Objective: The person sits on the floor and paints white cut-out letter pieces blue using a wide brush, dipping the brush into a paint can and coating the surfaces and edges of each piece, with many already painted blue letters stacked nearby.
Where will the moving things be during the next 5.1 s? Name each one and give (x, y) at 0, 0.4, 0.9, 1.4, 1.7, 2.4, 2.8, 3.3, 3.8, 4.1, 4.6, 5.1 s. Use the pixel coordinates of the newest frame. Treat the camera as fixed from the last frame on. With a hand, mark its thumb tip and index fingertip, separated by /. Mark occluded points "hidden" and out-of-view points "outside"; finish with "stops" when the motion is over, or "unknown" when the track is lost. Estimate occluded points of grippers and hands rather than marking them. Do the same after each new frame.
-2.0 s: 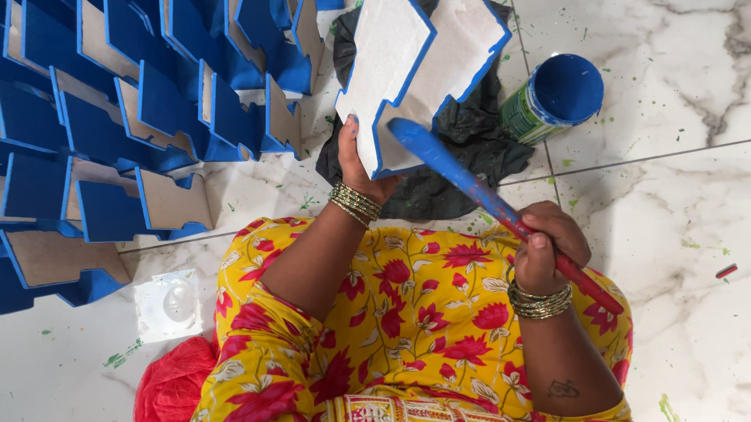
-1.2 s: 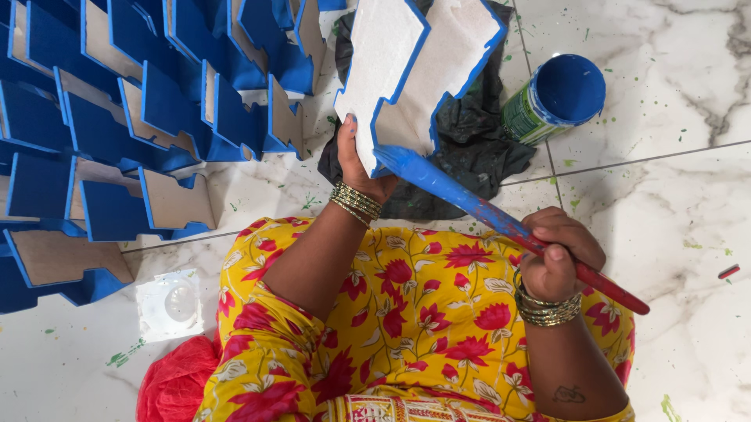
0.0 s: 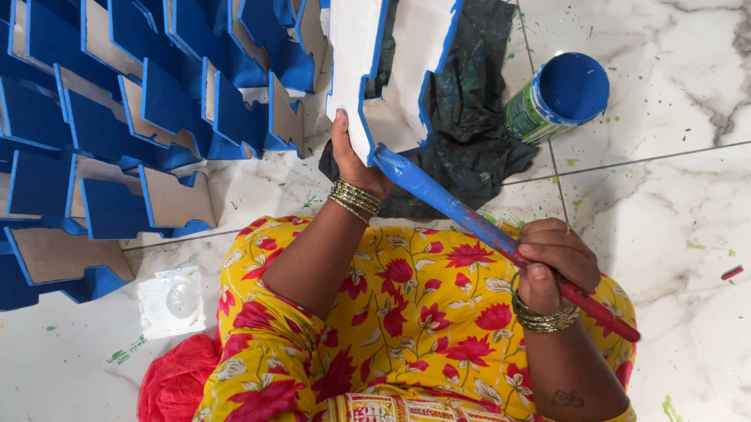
white and blue cut-out piece: (387, 68) (373, 69) (366, 68) (367, 70) (367, 72) (367, 74) (375, 75) (444, 84) (435, 82) (431, 78) (442, 100) (447, 113)
paintbrush with red and blue handle: (507, 244) (491, 248) (493, 257) (497, 251) (497, 256) (520, 226) (598, 209) (648, 156) (637, 157) (630, 157) (607, 167) (545, 196)
left hand: (336, 111)/(382, 99) (329, 111)/(381, 104) (325, 111)/(382, 104) (326, 111)/(379, 101) (325, 111)/(381, 104) (324, 112)/(378, 101) (332, 111)/(382, 104) (422, 143)/(374, 96) (423, 147)/(362, 92) (419, 143)/(360, 92) (424, 154)/(375, 92) (432, 161)/(389, 97)
right hand: (539, 264)/(531, 247) (517, 273)/(513, 255) (515, 276)/(510, 258) (529, 278)/(522, 258) (522, 278)/(515, 260) (544, 241)/(540, 229) (627, 225)/(622, 213) (682, 174)/(664, 170) (664, 169)/(651, 165) (655, 168)/(645, 162) (650, 214)/(644, 189) (551, 225)/(561, 212)

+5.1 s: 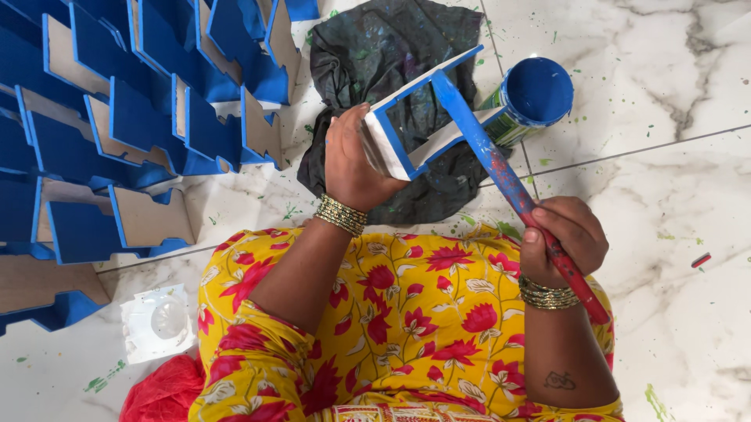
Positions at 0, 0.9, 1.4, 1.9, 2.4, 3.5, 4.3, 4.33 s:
paintbrush with red and blue handle: (520, 197) (506, 192) (517, 195) (520, 195) (500, 194) (525, 205) (518, 200) (513, 202)
left hand: (411, 167)/(364, 106) (414, 171)/(370, 110) (414, 170)/(375, 111) stops
right hand: (527, 225)/(535, 211) (516, 218)/(521, 207) (522, 213)/(527, 201) (527, 218)/(533, 206) (511, 214)/(515, 203) (543, 228)/(548, 212) (539, 221)/(540, 207) (538, 223)/(539, 209)

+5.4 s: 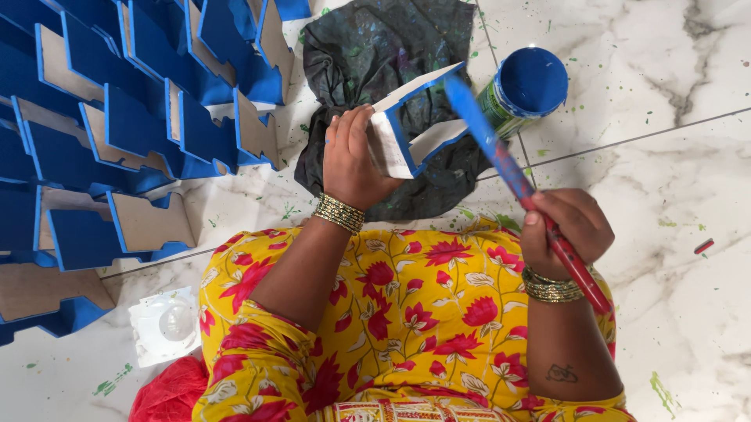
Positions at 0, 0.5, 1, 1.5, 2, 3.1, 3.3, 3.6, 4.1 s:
white and blue cut-out piece: (415, 122) (419, 125) (402, 104) (368, 94) (343, 107) (353, 95) (354, 94) (357, 91) (381, 77)
paintbrush with red and blue handle: (524, 193) (550, 170) (612, 145) (573, 110) (585, 119) (669, 150) (693, 152) (670, 126) (551, 180)
left hand: (406, 167)/(368, 108) (408, 170)/(370, 109) (388, 143)/(342, 106) (305, 132)/(334, 114) (280, 141)/(316, 128) (299, 136)/(332, 121) (302, 136)/(335, 120) (300, 129)/(337, 111) (310, 122)/(348, 97)
right hand: (531, 208)/(537, 196) (560, 190)/(565, 181) (626, 150)/(629, 145) (571, 100)/(570, 102) (596, 108)/(592, 110) (687, 140)/(675, 138) (722, 149)/(710, 147) (745, 143)/(707, 141) (602, 193)/(584, 181)

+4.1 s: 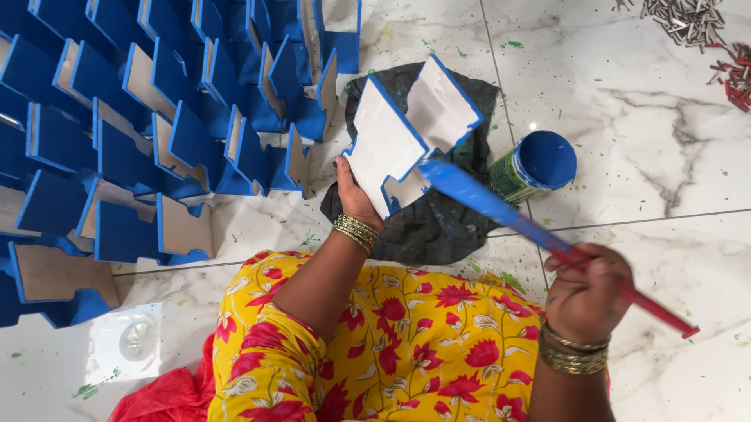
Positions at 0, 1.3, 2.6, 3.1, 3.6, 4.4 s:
white and blue cut-out piece: (408, 131) (406, 173) (407, 182) (385, 151) (389, 153) (396, 173)
paintbrush with red and blue handle: (555, 246) (433, 248) (470, 280) (470, 276) (479, 281) (459, 270)
left hand: (337, 159)/(374, 143) (334, 164)/(373, 155) (334, 167)/(377, 161) (312, 159)/(348, 145) (316, 161)/(350, 147) (320, 164)/(359, 156)
right hand: (601, 265)/(586, 252) (432, 277)/(435, 263) (461, 281)/(476, 277) (472, 287)/(483, 285) (479, 292)/(491, 291) (459, 295)/(462, 292)

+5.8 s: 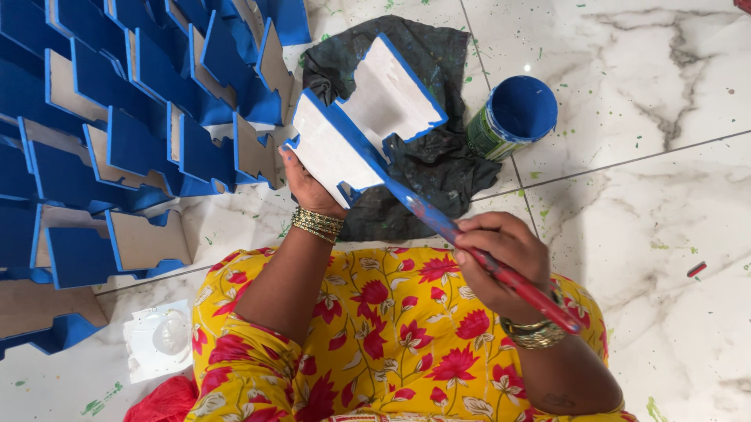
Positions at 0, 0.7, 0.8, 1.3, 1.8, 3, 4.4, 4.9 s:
white and blue cut-out piece: (361, 120) (361, 115) (369, 121) (360, 114) (366, 140) (371, 120) (391, 146) (379, 156)
paintbrush with red and blue handle: (455, 234) (487, 235) (470, 227) (617, 205) (552, 140) (622, 174) (473, 242) (463, 270)
left hand: (280, 149)/(316, 124) (284, 149)/(318, 125) (289, 150)/(323, 126) (282, 151)/(316, 124) (293, 157)/(329, 135) (298, 149)/(335, 130) (315, 146)/(359, 130) (303, 149)/(351, 133)
right hand: (464, 250)/(465, 241) (504, 246)/(509, 234) (486, 241)/(491, 231) (614, 201)/(615, 197) (542, 129)/(548, 129) (638, 166)/(640, 164) (479, 255)/(490, 242) (462, 274)/(469, 266)

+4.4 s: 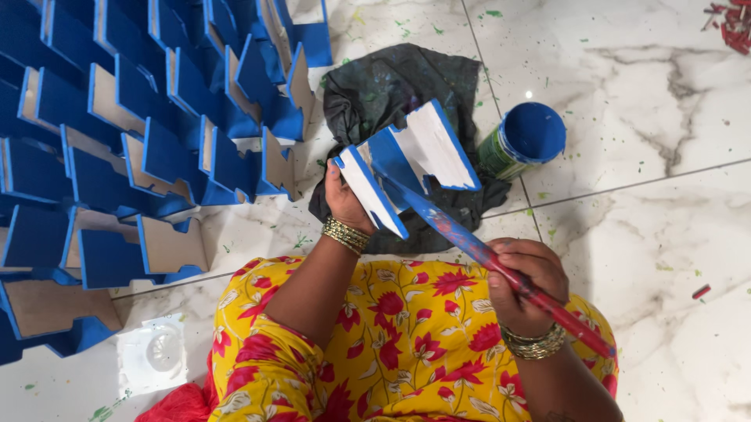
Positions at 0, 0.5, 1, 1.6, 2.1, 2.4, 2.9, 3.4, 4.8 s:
white and blue cut-out piece: (402, 164) (391, 172) (390, 179) (390, 173) (394, 189) (390, 190) (379, 178) (389, 182) (387, 149)
paintbrush with red and blue handle: (487, 257) (479, 283) (472, 282) (451, 260) (459, 265) (455, 270) (459, 279) (454, 263) (498, 272)
left hand: (329, 161)/(372, 148) (318, 164)/(365, 150) (317, 164)/(358, 153) (314, 163)/(357, 153) (321, 165)/(361, 152) (318, 167)/(362, 155) (315, 162)/(348, 152) (312, 165)/(357, 152) (304, 160)/(346, 141)
right hand: (493, 270)/(504, 258) (477, 288)/(485, 280) (469, 290)/(482, 282) (460, 283)/(466, 259) (474, 284)/(472, 261) (465, 288)/(461, 268) (470, 295)/(463, 275) (460, 282)/(458, 264) (509, 283)/(502, 270)

